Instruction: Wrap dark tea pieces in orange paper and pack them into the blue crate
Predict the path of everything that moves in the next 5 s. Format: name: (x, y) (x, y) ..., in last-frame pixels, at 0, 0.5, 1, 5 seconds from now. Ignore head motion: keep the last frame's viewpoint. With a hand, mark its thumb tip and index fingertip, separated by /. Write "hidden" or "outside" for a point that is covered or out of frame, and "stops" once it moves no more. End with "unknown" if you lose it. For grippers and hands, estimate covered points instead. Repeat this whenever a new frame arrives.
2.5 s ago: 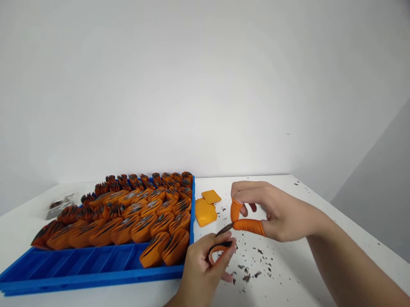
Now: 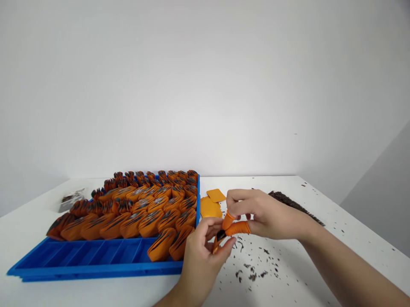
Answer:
orange paper wrapper: (219, 240) (220, 239) (218, 237) (173, 244)
right hand: (229, 231)/(226, 231) (231, 242)/(228, 237) (233, 232)/(230, 230) (171, 233)/(167, 241)

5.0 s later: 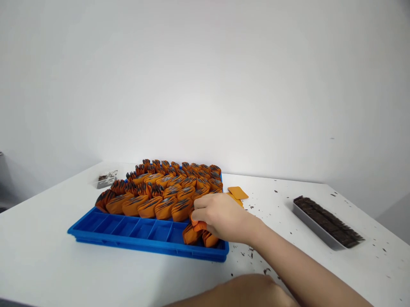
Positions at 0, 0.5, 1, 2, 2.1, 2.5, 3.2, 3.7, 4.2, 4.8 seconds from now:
orange paper wrapper: hidden hidden hidden (233, 208) (233, 207) (245, 204) (277, 242) (283, 251) (281, 254) (271, 241)
right hand: (205, 219)/(202, 225) (206, 225)/(202, 229) (206, 222)/(200, 226) (244, 213)/(234, 202) (246, 210)/(235, 203) (262, 212)/(251, 195) (275, 273)/(281, 231) (277, 255)/(283, 244) (306, 197)/(300, 190) (307, 191)/(307, 190)

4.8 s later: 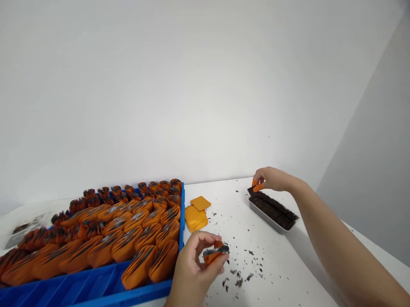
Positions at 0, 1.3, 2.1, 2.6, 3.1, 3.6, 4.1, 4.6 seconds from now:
orange paper wrapper: (216, 254) (210, 254) (200, 232) (96, 278) (105, 283) (107, 291) (111, 282) (111, 282)
dark tea piece: (252, 190) (210, 250) hidden hidden hidden hidden hidden hidden
left hand: (228, 250)/(214, 244) (227, 257)/(211, 237) (233, 273)/(221, 244) (246, 301)/(235, 292) (246, 300)/(238, 293) (238, 293)/(233, 286) (240, 292)/(230, 286) (239, 290)/(228, 288)
right hand: (254, 189)/(255, 188) (218, 256)/(213, 250) (204, 226)/(209, 224) (113, 255)/(96, 274) (117, 260)/(100, 283) (114, 273)/(107, 285) (167, 204)/(170, 205) (197, 214)/(198, 201)

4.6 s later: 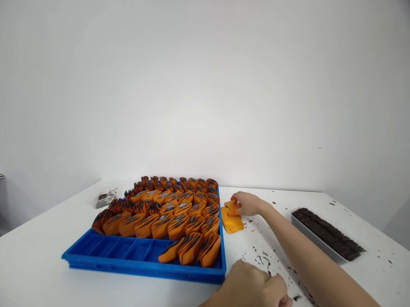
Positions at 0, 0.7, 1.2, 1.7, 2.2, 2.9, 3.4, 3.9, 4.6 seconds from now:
orange paper wrapper: (233, 206) (244, 199) (254, 246) (266, 254) (271, 271) (258, 254) (257, 251) (261, 254) (252, 248)
dark tea piece: hidden hidden hidden hidden hidden (287, 197) (278, 240) (284, 223) (273, 227)
left hand: (285, 301)/(274, 295) (266, 271)/(269, 264) (260, 245)/(261, 235) (263, 256)/(276, 259) (264, 258)/(265, 274) (277, 259)/(260, 247) (280, 265)/(255, 240) (274, 254)/(276, 255) (271, 247)/(248, 230)
right hand: (233, 214)/(233, 201) (250, 199)/(248, 201) (268, 242)/(269, 243) (270, 227)/(270, 223) (298, 206)/(291, 198) (295, 195)/(294, 195) (292, 245)/(283, 232) (293, 222)/(296, 218) (285, 228)/(286, 223)

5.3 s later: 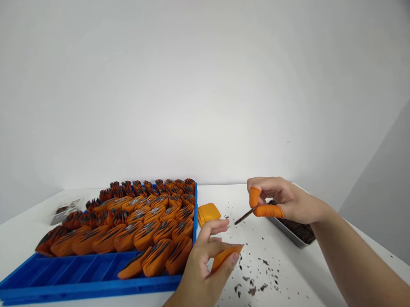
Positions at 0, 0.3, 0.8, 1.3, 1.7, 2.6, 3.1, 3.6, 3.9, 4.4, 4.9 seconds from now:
orange paper wrapper: (227, 255) (230, 258) (223, 254) (215, 247) (215, 248) (216, 248) (217, 248) (215, 247) (217, 245) (214, 246) (217, 246)
dark tea piece: (244, 217) (253, 213) (240, 232) (228, 232) (220, 233) (223, 236) (229, 238) (224, 237) (222, 242) (214, 241) (220, 241)
left hand: (235, 250)/(241, 253) (240, 254)/(244, 253) (233, 251)/(233, 252) (225, 241)/(208, 225) (233, 248)/(210, 225) (234, 251)/(210, 226) (232, 251)/(210, 227) (232, 251)/(211, 229) (226, 245)/(214, 229) (224, 244)/(211, 229) (220, 252)/(217, 244)
right hand: (255, 214)/(261, 212) (262, 209)/(270, 208) (251, 231)/(255, 226) (238, 235)/(243, 228) (231, 236)/(237, 226) (233, 236)/(236, 228) (237, 237)/(238, 232) (234, 235)/(234, 230) (229, 238)/(226, 231) (223, 248)/(222, 239) (219, 248)/(214, 243)

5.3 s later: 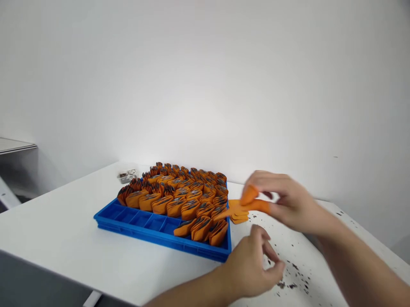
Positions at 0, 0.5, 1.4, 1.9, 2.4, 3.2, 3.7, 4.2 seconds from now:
orange paper wrapper: (227, 212) (184, 226) stops
orange paper wrapper: (239, 209) (239, 209) (239, 209) (239, 209) (239, 209) (252, 194) (274, 224) (282, 249)
left hand: (284, 269)/(273, 244) (286, 297)/(270, 284) (286, 288)/(274, 277) (284, 289)/(284, 272) (286, 291)/(281, 285) (271, 253)/(278, 249) (262, 226)/(268, 229) (277, 243)/(291, 246)
right hand: (245, 205)/(244, 207) (191, 211)/(183, 217) (186, 215)/(179, 220) (205, 190)/(203, 191) (271, 192)/(266, 194) (258, 201)/(257, 201) (276, 236)/(272, 229) (270, 248)/(278, 250)

